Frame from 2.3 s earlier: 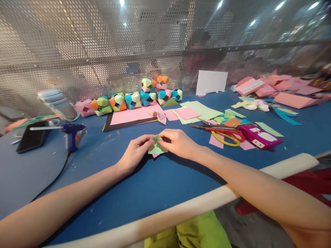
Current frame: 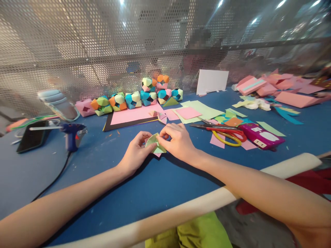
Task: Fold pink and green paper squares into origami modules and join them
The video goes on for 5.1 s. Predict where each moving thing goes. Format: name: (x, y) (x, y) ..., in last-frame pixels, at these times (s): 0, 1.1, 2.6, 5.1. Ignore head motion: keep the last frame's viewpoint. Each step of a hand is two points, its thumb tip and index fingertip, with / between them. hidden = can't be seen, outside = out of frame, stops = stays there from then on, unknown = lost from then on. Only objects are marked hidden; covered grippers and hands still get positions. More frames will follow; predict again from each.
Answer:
left hand: (158, 143)/(153, 140) (155, 141)/(154, 136) (155, 144)/(156, 144) (157, 147)/(153, 147)
right hand: (158, 136)/(163, 140) (158, 141)/(165, 144) (158, 143)/(164, 148) (224, 167)/(213, 167)

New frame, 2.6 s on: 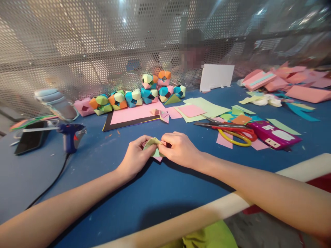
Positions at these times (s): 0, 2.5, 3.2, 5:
blue hot glue gun: (70, 134) (70, 134) (70, 134) (70, 123)
right hand: (161, 144)/(166, 149) (235, 170)/(221, 170) (192, 164)/(194, 164) (65, 133)/(68, 129)

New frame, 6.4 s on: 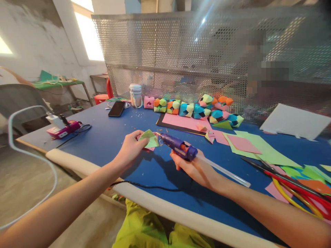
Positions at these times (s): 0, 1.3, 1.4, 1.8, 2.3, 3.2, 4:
green and pink folded origami piece: (150, 140) (171, 156) (171, 156) (166, 150) (154, 148) (155, 151) (154, 151)
blue hot glue gun: (178, 147) (186, 141) (186, 141) (190, 139) (180, 154) (176, 156) (176, 155)
left hand: (151, 139)/(150, 139) (174, 152)/(172, 152) (175, 151)/(172, 152) (169, 146)/(162, 149) (155, 144)/(150, 148) (156, 147)/(152, 151) (155, 147)/(150, 151)
right hand: (172, 155)/(175, 157) (177, 150)/(175, 149) (176, 150)/(176, 151) (178, 146)/(178, 149) (175, 161)/(178, 161) (174, 162)/(179, 163) (175, 161)/(180, 163)

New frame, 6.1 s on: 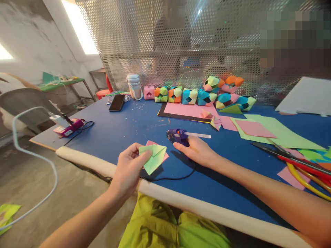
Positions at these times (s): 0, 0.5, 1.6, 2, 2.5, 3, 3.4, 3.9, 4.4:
green and pink folded origami piece: (154, 156) (160, 158) (155, 161) (159, 163) (155, 160) (171, 186) (189, 205) (192, 205) (194, 212)
blue hot glue gun: (178, 136) (177, 135) (180, 166) (180, 168) (193, 147) stops
left hand: (153, 150)/(147, 156) (162, 154)/(153, 159) (153, 156)/(148, 161) (157, 156)/(151, 161) (152, 156)/(145, 162) (169, 174)/(162, 182) (192, 191)/(185, 193) (186, 187)/(185, 192) (190, 191)/(189, 197)
right hand: (175, 143)/(176, 142) (175, 142)/(177, 145) (179, 172)/(181, 172) (185, 172)/(187, 173) (187, 153)/(192, 157) (205, 158)/(208, 162) (188, 187)/(187, 187) (195, 195)/(191, 188) (208, 199)/(195, 202)

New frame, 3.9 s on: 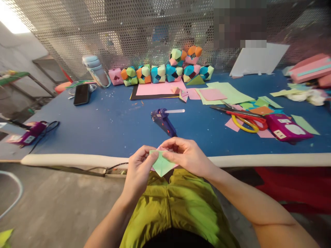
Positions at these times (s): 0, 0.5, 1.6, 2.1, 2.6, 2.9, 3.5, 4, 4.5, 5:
green and pink folded origami piece: (162, 163) (163, 166) (164, 169) (160, 153) (158, 157) (157, 156) (156, 156) (157, 158) stops
left hand: (157, 152)/(157, 156) (159, 154)/(160, 158) (160, 158)/(161, 160) (153, 154)/(152, 157) (156, 152)/(157, 154) (155, 151)/(157, 150) (153, 151)/(155, 151) (154, 151)/(158, 149) (154, 148)/(156, 148) (150, 148)/(154, 148)
right hand: (162, 155)/(160, 151) (171, 154)/(162, 159) (167, 155)/(166, 161) (166, 155)/(163, 149) (163, 153)/(158, 153) (164, 151)/(161, 151) (168, 148)/(167, 155) (162, 148)/(159, 153) (159, 147)/(155, 150) (159, 148)/(156, 153)

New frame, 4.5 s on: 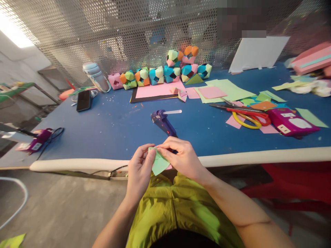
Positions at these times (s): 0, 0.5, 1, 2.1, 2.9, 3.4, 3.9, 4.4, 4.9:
green and pink folded origami piece: (160, 161) (159, 161) (161, 164) (142, 154) (140, 154) (142, 155) (143, 155) (143, 158) (153, 164)
blue hot glue gun: (162, 121) (162, 121) (162, 121) (168, 127) (161, 158) (160, 157) (163, 156) (171, 132) (170, 139)
left hand: (154, 150)/(157, 150) (150, 150)/(154, 150) (154, 151)/(156, 152) (133, 146)/(136, 149) (134, 147)/(137, 150) (135, 146)/(137, 149) (136, 146)/(138, 149) (132, 149)/(135, 152) (143, 153)/(146, 159)
right hand: (159, 148)/(155, 152) (159, 150)/(156, 154) (159, 150)/(158, 155) (166, 138)/(164, 137) (162, 165)/(165, 164) (162, 163)/(167, 165) (162, 161)/(169, 166) (167, 139)/(173, 142) (183, 143)/(187, 148)

